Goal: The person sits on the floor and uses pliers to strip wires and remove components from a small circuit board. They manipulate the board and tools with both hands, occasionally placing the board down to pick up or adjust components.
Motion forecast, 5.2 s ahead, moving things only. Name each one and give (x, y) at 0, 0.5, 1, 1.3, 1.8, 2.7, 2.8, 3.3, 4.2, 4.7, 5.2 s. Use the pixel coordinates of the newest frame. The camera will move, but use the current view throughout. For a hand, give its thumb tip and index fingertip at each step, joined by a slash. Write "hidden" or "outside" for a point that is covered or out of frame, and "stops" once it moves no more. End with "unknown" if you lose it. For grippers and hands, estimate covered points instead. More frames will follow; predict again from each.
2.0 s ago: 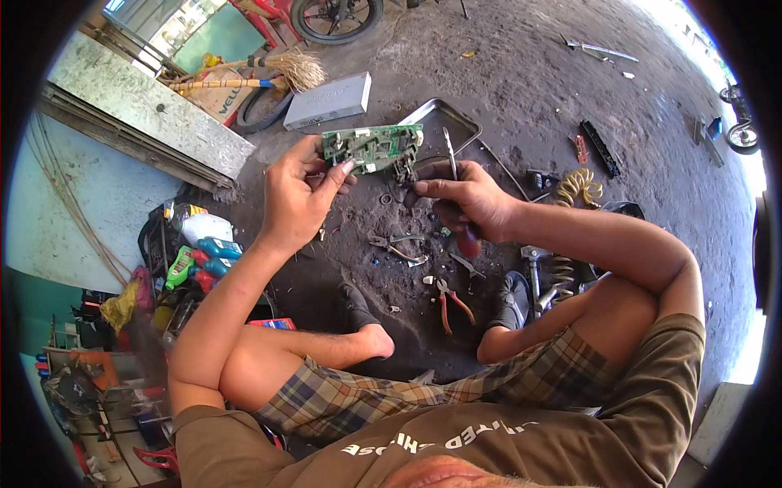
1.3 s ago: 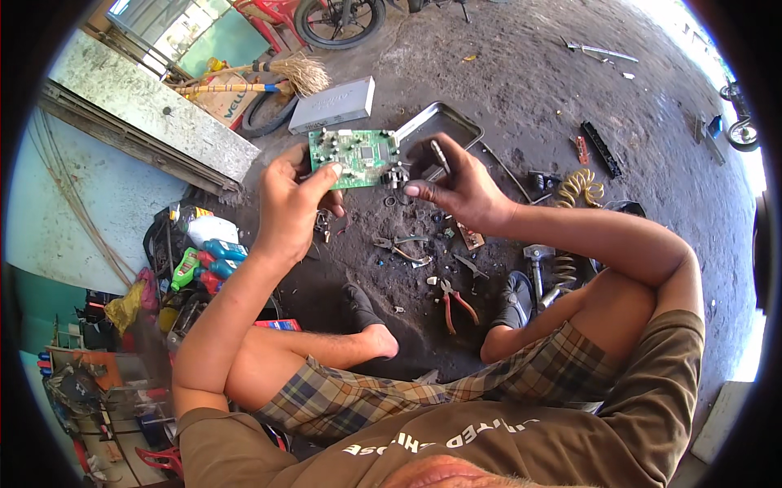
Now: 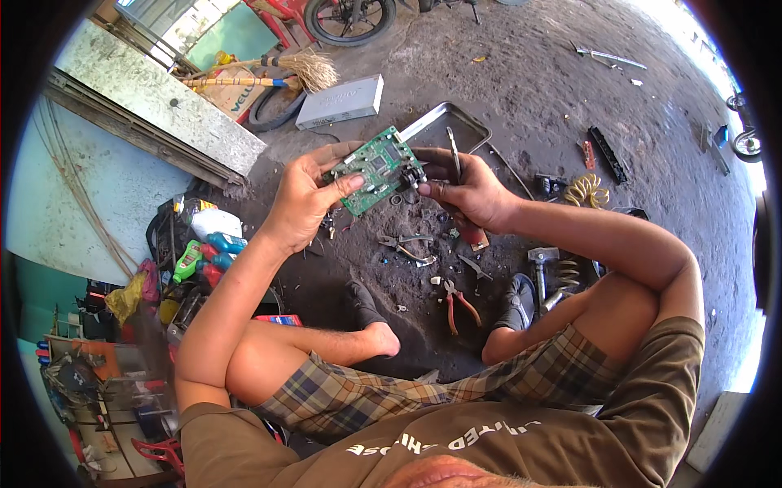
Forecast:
green circuit board: (375, 171) (377, 170) (483, 183) (525, 243) (605, 149) stops
brown circuit board: (478, 240) (478, 240) (478, 240) (478, 240) (478, 240) (477, 227) (474, 222) (411, 163) (372, 160) (368, 165) (367, 164)
red-handled screwdriver: (461, 183) (459, 182) (520, 181) (563, 241) (563, 221) (501, 175) (489, 167) (391, 115) (410, 126) (403, 140) (399, 144)
left hand: (364, 179)/(366, 151) (368, 182)/(370, 154) (368, 204)/(368, 188) (378, 237)/(384, 224) (378, 243)/(384, 231) (385, 242)/(388, 232) (391, 240)/(395, 229) (407, 178)/(423, 147) (342, 139)/(382, 126) (332, 145)/(376, 131) (331, 146)/(370, 126)
right hand: (420, 192)/(410, 158) (419, 183)/(412, 177) (493, 166)/(504, 181) (538, 231)/(544, 243) (533, 216)/(539, 232) (479, 239)/(483, 231) (478, 233)/(482, 227) (439, 188)/(438, 159) (405, 164)/(413, 170) (400, 164)/(408, 175) (399, 168)/(403, 175)

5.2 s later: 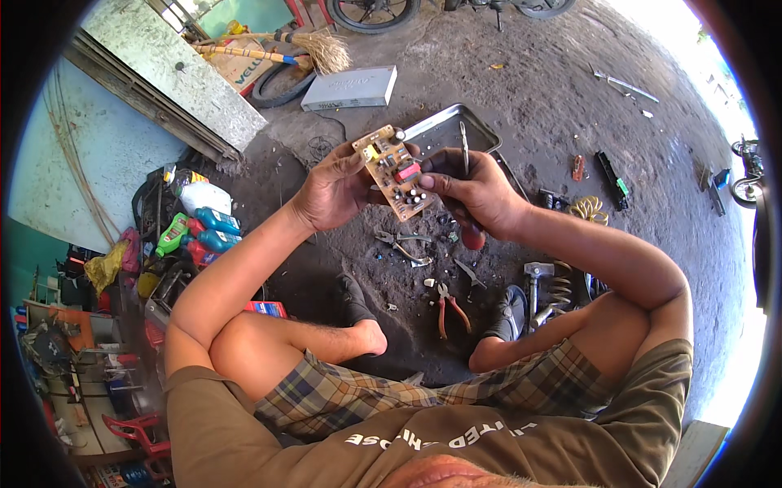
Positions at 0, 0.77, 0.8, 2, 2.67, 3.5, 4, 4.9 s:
brown circuit board: (395, 173) (397, 166) (397, 166) (379, 167) (392, 160) (359, 137) (357, 136) (363, 155)
red-handled screwdriver: (468, 182) (475, 176) (474, 176) (497, 240) stops
red-handled cutting pliers: (448, 306) (448, 306) (448, 306) (448, 306) (444, 303) (426, 222) (436, 207) (401, 228)
left hand: (356, 146)/(396, 128) (375, 176)/(396, 125) (374, 176)/(395, 126) (354, 140)/(399, 136) (360, 123)/(412, 131) (325, 124)/(370, 114) (358, 139)/(356, 90) (319, 111)/(385, 127)
right hand: (422, 179)/(422, 184) (428, 177)/(427, 160) (428, 177)/(427, 159) (486, 239)/(493, 231) (442, 332)/(445, 310) (444, 243)/(443, 229) (454, 229)/(448, 223) (421, 254)/(421, 239)

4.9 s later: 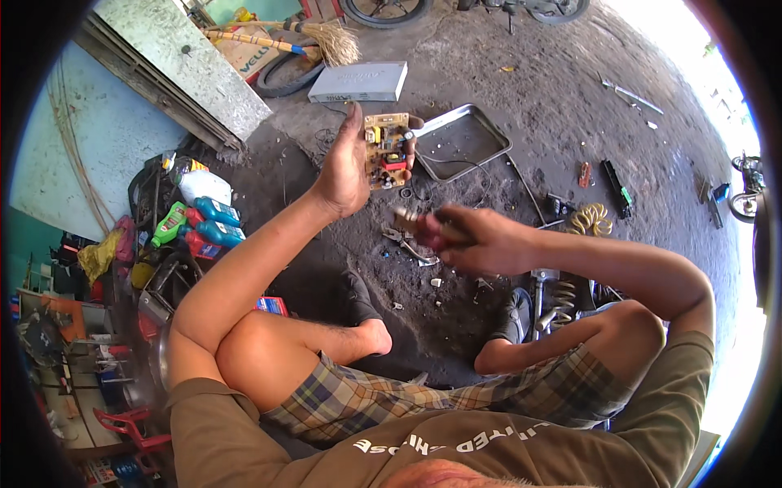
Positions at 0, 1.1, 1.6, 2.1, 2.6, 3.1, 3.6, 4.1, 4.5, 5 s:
brown circuit board: (387, 151) (403, 152) (414, 161) (424, 165) (434, 176) (436, 186) (427, 179) (421, 169) (425, 162) (414, 171)
red-handled cutting pliers: (435, 231) (439, 217) (430, 222) (431, 219) (433, 230) (432, 229) (433, 225) (437, 211) (443, 204) (449, 206)
left hand: (350, 102)/(416, 124) (381, 136)/(423, 126) (371, 137)/(424, 130) (389, 129)/(434, 136) (404, 130)/(435, 145) (412, 136)/(438, 145) (399, 140)/(427, 138) (391, 135)/(412, 128) (394, 133)/(410, 130) (396, 136)/(399, 160)
right hand: (445, 257)/(444, 241) (452, 244)/(431, 229) (441, 241)/(418, 225) (441, 244)/(416, 222) (440, 256)/(427, 249) (428, 260)/(431, 263) (437, 253)/(442, 254) (445, 231)/(453, 215) (452, 221)/(466, 197) (461, 221)/(469, 193)

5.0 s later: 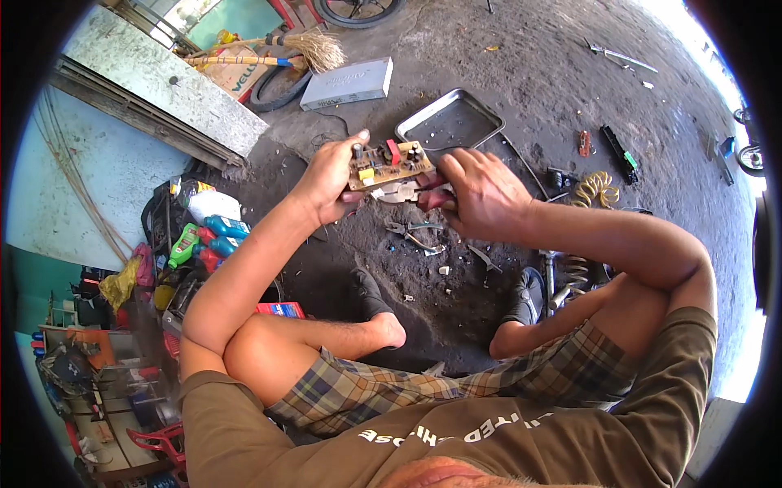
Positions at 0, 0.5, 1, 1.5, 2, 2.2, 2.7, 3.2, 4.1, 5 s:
brown circuit board: (390, 163) (383, 147) (397, 132) (399, 135) (407, 146) (410, 155) (395, 148) (384, 151) (372, 139) (363, 122)
red-handled cutting pliers: (430, 193) (443, 237) (422, 220) (425, 213) (421, 219) (424, 226) (426, 225) (429, 217) (424, 204) (450, 175)
left hand: (367, 132)/(374, 155) (350, 122)/(371, 144) (362, 119)/(395, 132) (368, 123)/(406, 137) (395, 132)/(408, 155) (394, 137)/(409, 158) (373, 133)/(411, 152) (362, 135)/(408, 148) (346, 128)/(397, 137) (383, 129)/(390, 117)
right hand: (446, 207)/(449, 177) (451, 252)/(447, 250) (446, 238)/(427, 237) (439, 231)/(422, 228) (438, 237)/(427, 234) (439, 241)/(427, 241) (435, 241)/(420, 239) (431, 223)/(418, 221) (420, 199)/(408, 212) (451, 199)/(450, 186)

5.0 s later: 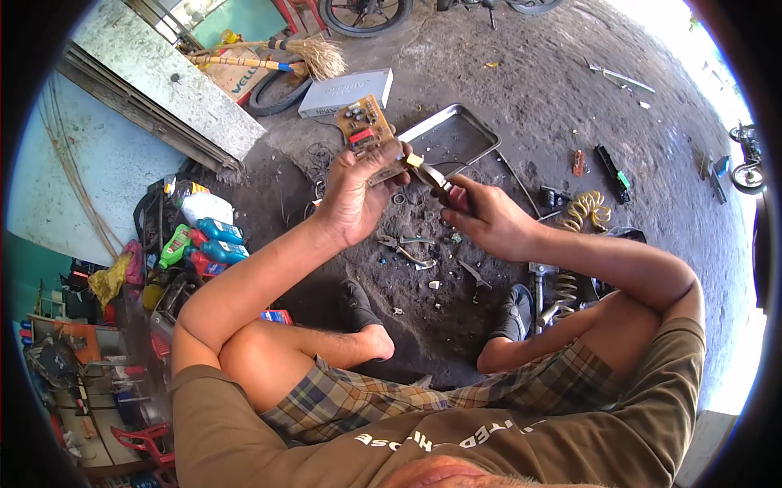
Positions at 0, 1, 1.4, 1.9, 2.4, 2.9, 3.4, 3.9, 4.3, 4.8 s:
brown circuit board: (369, 137) (371, 147) (374, 150) (381, 150) (386, 151) (388, 176) (381, 176) (389, 180) (389, 175) (386, 174)
red-handled cutting pliers: (450, 193) (470, 241) (433, 244) (428, 232) (432, 227) (430, 229) (434, 239) (433, 236) (433, 225) (435, 236)
left hand: (389, 145)/(395, 133) (345, 133)/(384, 134) (343, 140)/(390, 137) (356, 146)/(404, 139) (353, 137)/(406, 141) (378, 129)/(388, 145) (361, 125)/(377, 140) (362, 127)/(384, 146) (372, 127)/(386, 143) (362, 125)/(385, 136)
right hand: (449, 216)/(449, 203) (452, 237)/(457, 246) (428, 260)/(432, 267) (413, 235)/(433, 266) (415, 232)/(428, 258) (424, 252)/(436, 249) (418, 257)/(435, 267) (415, 252)/(443, 274) (411, 248)/(442, 255) (418, 248)/(442, 272)

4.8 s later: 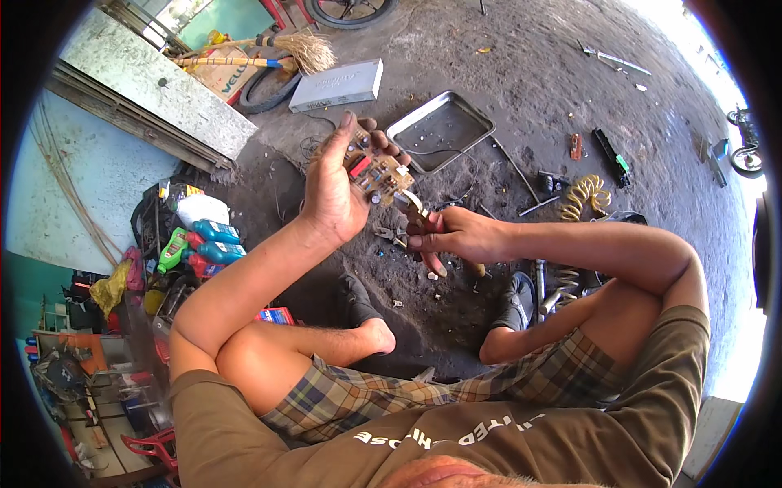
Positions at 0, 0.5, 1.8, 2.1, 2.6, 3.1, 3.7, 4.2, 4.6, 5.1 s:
brown circuit board: (373, 168) (384, 187) (412, 205) (409, 201) (400, 186) (384, 181) (399, 174) (394, 170) (388, 179) (363, 171)
red-handled cutting pliers: (428, 228) (430, 251) (433, 259) (435, 257) (435, 247) (432, 239) (439, 197) (442, 188) (443, 214) (426, 240)
left hand: (344, 119)/(370, 129) (376, 128)/(410, 143) (419, 178)/(420, 195) (419, 170)/(423, 188) (406, 147)/(414, 169) (371, 134)/(395, 143) (378, 134)/(408, 131) (362, 125)/(389, 126) (359, 126)/(389, 132) (336, 114)/(378, 123)
right hand: (411, 242)/(437, 265) (420, 262)/(432, 283) (418, 270)/(441, 289) (420, 266)/(437, 284) (419, 258)/(436, 269) (425, 256)/(436, 252) (414, 207)/(424, 185) (415, 201)/(428, 182) (411, 221)/(421, 197) (402, 259)/(445, 265)

